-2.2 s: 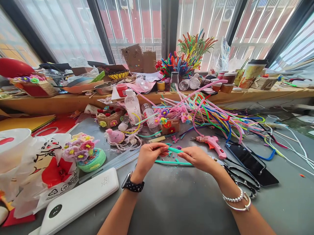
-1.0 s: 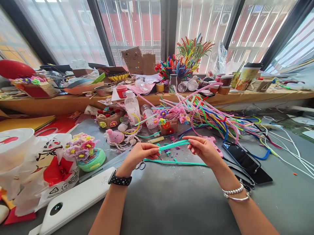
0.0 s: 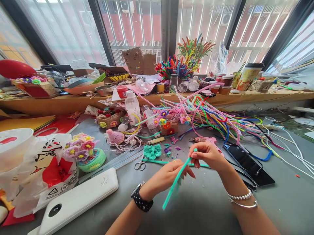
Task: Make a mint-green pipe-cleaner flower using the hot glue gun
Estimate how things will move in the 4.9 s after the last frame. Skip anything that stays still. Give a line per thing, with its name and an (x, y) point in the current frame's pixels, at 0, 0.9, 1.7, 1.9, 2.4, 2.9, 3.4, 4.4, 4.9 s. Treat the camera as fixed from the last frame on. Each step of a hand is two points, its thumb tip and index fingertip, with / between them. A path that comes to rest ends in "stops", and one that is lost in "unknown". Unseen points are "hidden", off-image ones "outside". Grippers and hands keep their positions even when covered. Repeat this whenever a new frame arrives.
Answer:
large black-handled scissors: (239, 176) (239, 176) (229, 174) (233, 171) (221, 165) (201, 174) (204, 174) (198, 169) (199, 168)
mint-green pipe cleaner: (180, 175) (172, 156) (162, 146) (163, 147) (163, 147) (164, 147) (166, 147) (180, 152) (184, 155)
left hand: (190, 164)/(198, 177) (178, 155)/(179, 156) (166, 145)/(166, 145) (168, 146)/(167, 145) (167, 145)/(168, 145) (167, 145)/(168, 146) (169, 146)/(170, 147) (179, 160)/(182, 164) (181, 163)/(184, 169)
right hand: (190, 156)/(189, 159) (210, 142)/(208, 142) (240, 185)/(242, 188) (241, 177)/(240, 184) (238, 182)/(218, 179) (229, 193)/(202, 197) (235, 194)/(208, 199) (229, 194)/(196, 187) (221, 190)/(203, 191)

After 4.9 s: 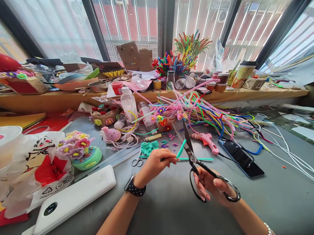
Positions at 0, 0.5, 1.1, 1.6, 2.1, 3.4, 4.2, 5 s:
large black-handled scissors: (195, 163) (216, 160) (236, 171) (219, 170) (231, 176) stops
mint-green pipe cleaner: (181, 151) (171, 148) (165, 142) (163, 141) (161, 140) (155, 137) (155, 136) (156, 141)
mint-green pipe cleaner: (181, 159) (181, 159) (193, 142) (176, 144) (181, 138) (172, 146) (169, 145) (177, 142)
left hand: (178, 158)/(181, 164) (168, 157)/(166, 156) (166, 152)/(164, 154) (170, 151)/(168, 159) (168, 149)/(165, 159) (162, 145)/(162, 143) (158, 142)/(160, 142) (158, 145)/(157, 147)
right hand: (215, 182)/(199, 184) (218, 174)/(221, 179) (228, 180)/(235, 183) (219, 174)/(218, 168) (193, 128)/(189, 129) (180, 145)/(178, 151) (176, 150)/(183, 157) (220, 158)/(219, 151)

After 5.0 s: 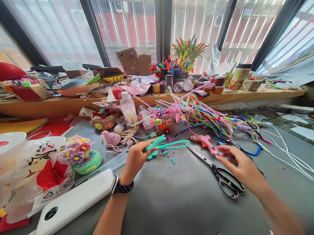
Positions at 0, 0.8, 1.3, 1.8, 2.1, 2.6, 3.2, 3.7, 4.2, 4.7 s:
large black-handled scissors: (217, 170) (211, 175) (202, 172) (200, 161) (200, 152) (194, 155) (204, 155) (202, 151) (211, 152) (216, 168)
mint-green pipe cleaner: (155, 144) (139, 135) (138, 135) (142, 140) (156, 151) (153, 150) (154, 145) (151, 142) (147, 140) (143, 136)
mint-green pipe cleaner: (174, 144) (166, 133) (165, 131) (173, 137) (179, 143) (176, 144) (179, 141) (179, 138) (174, 139) (172, 138)
left hand: (156, 148)/(155, 149) (149, 141)/(148, 138) (149, 141)/(147, 139) (153, 144)/(153, 142) (163, 151)/(165, 152) (161, 151)/(163, 151) (159, 148)/(161, 147) (158, 147)/(160, 146) (155, 145)/(156, 144) (154, 143)/(154, 142)
right hand: (218, 160)/(217, 152) (215, 185)/(209, 189) (234, 200)/(204, 203) (234, 183)/(201, 191) (225, 167)/(198, 172) (210, 164)/(196, 167) (241, 175)/(205, 177) (227, 169)/(204, 174) (219, 164)/(211, 173) (221, 177)/(222, 175)

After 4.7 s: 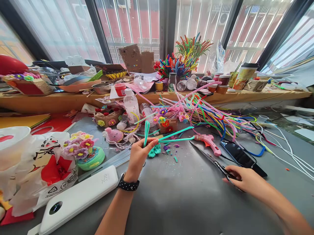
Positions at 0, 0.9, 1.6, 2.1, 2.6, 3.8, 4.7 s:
mint-green pipe cleaner: (146, 134) (166, 140) (169, 142) (172, 147) (172, 146) (164, 138) (172, 144)
mint-green pipe cleaner: (176, 136) (187, 139) (190, 140) (182, 145) (180, 141) (199, 133) (172, 150)
short mint-green pipe cleaner piece: hidden (168, 138) (168, 162) stops
left hand: (158, 141)/(157, 140) (163, 144)/(165, 152) (167, 148)/(167, 153) (175, 155)/(174, 160) (174, 153)/(173, 161) (163, 142)/(163, 139) (170, 147)/(169, 146)
right hand: (224, 177)/(225, 175) (187, 135)/(182, 139) (188, 135)/(182, 139) (179, 142)/(176, 149) (177, 148)/(176, 147) (188, 137)/(183, 141) (170, 151)/(168, 154)

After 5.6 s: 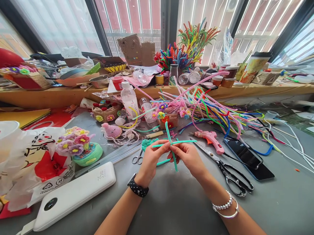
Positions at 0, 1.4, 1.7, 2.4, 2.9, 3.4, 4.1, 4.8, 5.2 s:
mint-green pipe cleaner: (173, 143) (165, 143) (166, 144) (167, 143) (166, 141) (167, 141) (167, 144) (167, 146) (165, 144)
mint-green pipe cleaner: (172, 147) (171, 152) (171, 151) (172, 148) (171, 149) (171, 152) (169, 158) (172, 157) (171, 156)
left hand: (170, 144)/(170, 144) (170, 145)/(166, 141) (172, 147)/(167, 141) (173, 147)/(168, 139) (172, 146)/(163, 134) (172, 147)/(163, 134) (175, 147)/(172, 143) (174, 147)/(175, 145) (171, 145)/(172, 143)
right hand: (170, 146)/(167, 151) (178, 148)/(167, 139) (177, 148)/(168, 139) (177, 146)/(171, 138) (178, 145)/(170, 140) (176, 144)/(172, 142) (176, 147)/(171, 145) (173, 147)/(174, 144) (175, 150)/(172, 148)

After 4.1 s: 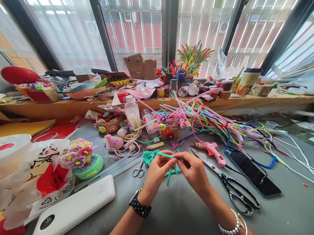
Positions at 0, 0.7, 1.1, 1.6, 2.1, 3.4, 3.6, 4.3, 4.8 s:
mint-green pipe cleaner: (170, 171) (174, 170) (172, 168) (177, 166) (174, 168) (176, 152) (177, 149) (173, 150) (174, 157)
right hand: (178, 159)/(172, 157) (174, 160)/(175, 156) (176, 162)/(173, 160) (178, 158)/(174, 157) (176, 160)/(173, 159) (176, 156)/(177, 162) (176, 154)/(179, 163) (180, 160)/(174, 149) (178, 158)/(171, 156)

